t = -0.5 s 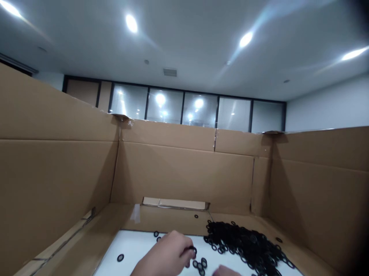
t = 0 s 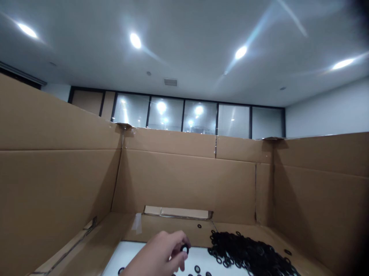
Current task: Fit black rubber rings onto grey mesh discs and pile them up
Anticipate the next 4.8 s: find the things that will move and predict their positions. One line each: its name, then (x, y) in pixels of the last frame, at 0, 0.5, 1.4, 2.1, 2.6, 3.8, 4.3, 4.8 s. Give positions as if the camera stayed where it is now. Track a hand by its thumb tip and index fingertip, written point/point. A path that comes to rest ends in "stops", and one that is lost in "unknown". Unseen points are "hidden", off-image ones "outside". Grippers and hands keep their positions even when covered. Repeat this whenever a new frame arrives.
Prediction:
black rubber ring: (185, 249) (181, 226) (182, 222) (185, 224) (179, 220) (188, 233) (186, 229) (185, 232)
grey mesh disc: hidden (204, 245) (182, 221) (185, 223) (179, 220) (188, 233) stops
left hand: (182, 256)/(190, 255) (182, 228)/(180, 235) (185, 223)/(183, 228) (185, 223)/(187, 228) (183, 218)/(184, 222) (190, 227)/(187, 241) (188, 225)/(186, 234) (190, 232)/(188, 240)

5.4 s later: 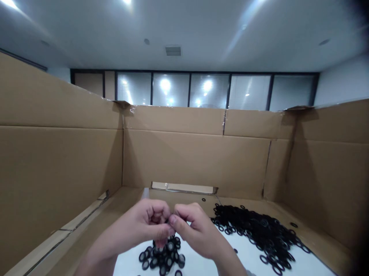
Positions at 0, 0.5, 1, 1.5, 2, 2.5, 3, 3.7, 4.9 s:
black rubber ring: (170, 220) (178, 206) (177, 213) (174, 216) (175, 218) (171, 218) (178, 209) (173, 217) (180, 205)
grey mesh disc: (170, 220) (178, 206) (177, 213) (174, 216) (175, 218) (171, 218) (178, 209) (173, 217) (180, 205)
left hand: (176, 228)/(165, 229) (183, 204)/(180, 216) (181, 210)/(172, 221) (178, 215)/(168, 221) (179, 214)/(166, 222) (177, 219)/(161, 221) (182, 206)/(179, 214) (179, 215)/(165, 220) (180, 203)/(178, 213)
right hand: (170, 216)/(186, 231) (183, 200)/(186, 219) (184, 205)/(183, 224) (177, 208)/(179, 230) (180, 208)/(182, 233) (178, 211)/(184, 233) (184, 204)/(186, 225) (177, 206)/(183, 227) (186, 196)/(188, 218)

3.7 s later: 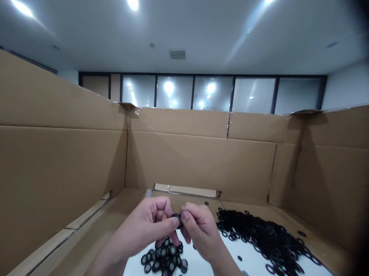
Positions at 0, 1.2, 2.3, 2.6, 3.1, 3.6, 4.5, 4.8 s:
black rubber ring: (177, 221) (184, 208) (180, 215) (177, 218) (186, 211) (185, 207) (191, 202) (185, 199)
grey mesh disc: (177, 221) (184, 208) (180, 215) (177, 218) (186, 211) (185, 207) (191, 202) (185, 199)
left hand: (184, 219)/(169, 223) (185, 206)/(182, 216) (184, 213)/(172, 220) (184, 220)/(170, 222) (183, 205)/(182, 226) (180, 198)/(179, 219) (186, 202)/(188, 214) (183, 200)/(184, 206)
right hand: (181, 209)/(187, 231) (191, 199)/(192, 222) (184, 205)/(189, 229) (186, 212)/(192, 233) (192, 201)/(193, 225) (193, 197)/(187, 218) (197, 198)/(192, 219) (190, 198)/(187, 204)

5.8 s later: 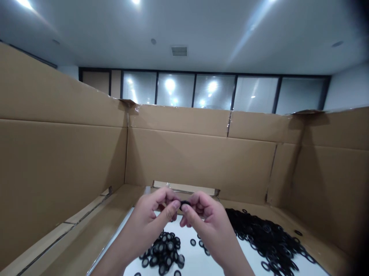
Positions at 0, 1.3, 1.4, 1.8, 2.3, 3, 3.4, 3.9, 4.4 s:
left hand: (179, 200)/(178, 210) (179, 196)/(176, 215) (180, 193)/(179, 213) (182, 193)/(181, 212) (183, 196)/(183, 211) (182, 194)/(179, 214) (175, 192)/(172, 212) (179, 196)/(175, 214) (189, 198)/(187, 200)
right hand: (183, 203)/(189, 214) (188, 191)/(185, 215) (186, 192)/(183, 215) (189, 191)/(183, 212) (190, 193)/(183, 210) (190, 191)/(189, 216) (183, 197)/(185, 221) (187, 199)/(182, 217) (194, 192)/(193, 215)

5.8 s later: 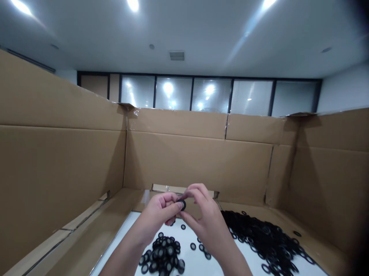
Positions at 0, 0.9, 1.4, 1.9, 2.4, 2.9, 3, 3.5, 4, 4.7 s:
black rubber ring: (181, 205) (180, 204) (178, 202) (167, 234) hidden hidden hidden hidden hidden hidden
grey mesh disc: (181, 205) (180, 204) (178, 202) (167, 234) hidden hidden hidden hidden hidden hidden
black rubber ring: hidden hidden hidden hidden (228, 244) (207, 252) (200, 250) (182, 245) (177, 242) (177, 242)
left hand: (185, 203)/(180, 209) (185, 201)/(178, 208) (181, 200)/(176, 207) (170, 242)/(170, 237) (174, 237)/(175, 236) (177, 245)/(179, 242) (183, 256)/(187, 240) (175, 249)/(187, 255) (170, 243)/(181, 251) (171, 241)/(178, 251)
right hand: (185, 210)/(183, 201) (183, 208)/(184, 200) (181, 210)/(182, 192) (230, 222)/(230, 225) (231, 245)/(227, 244) (207, 250)/(205, 254) (200, 253)/(197, 256) (214, 243)/(210, 249) (235, 254)/(231, 251) (232, 274)/(226, 272)

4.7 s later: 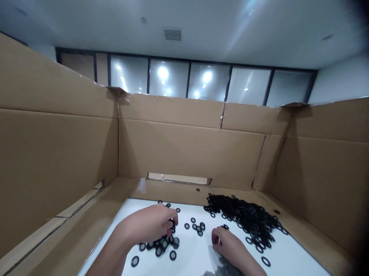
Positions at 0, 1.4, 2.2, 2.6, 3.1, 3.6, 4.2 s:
black rubber ring: (172, 224) (179, 183) (177, 183) (173, 183) (180, 186) (179, 186) (186, 192)
grey mesh disc: (219, 242) (181, 184) (178, 183) (174, 185) (180, 186) (179, 186) (186, 192)
left hand: (167, 223)/(173, 231) (178, 189)/(183, 183) (178, 186)/(182, 179) (176, 183)/(179, 183) (178, 186)/(185, 184) (174, 186)/(176, 199) (180, 193)/(178, 205)
right hand: (220, 246)/(215, 245) (184, 184)/(183, 183) (184, 187)/(181, 179) (182, 187)/(180, 179) (183, 185)/(182, 190) (179, 182)/(177, 190) (185, 189)/(188, 199)

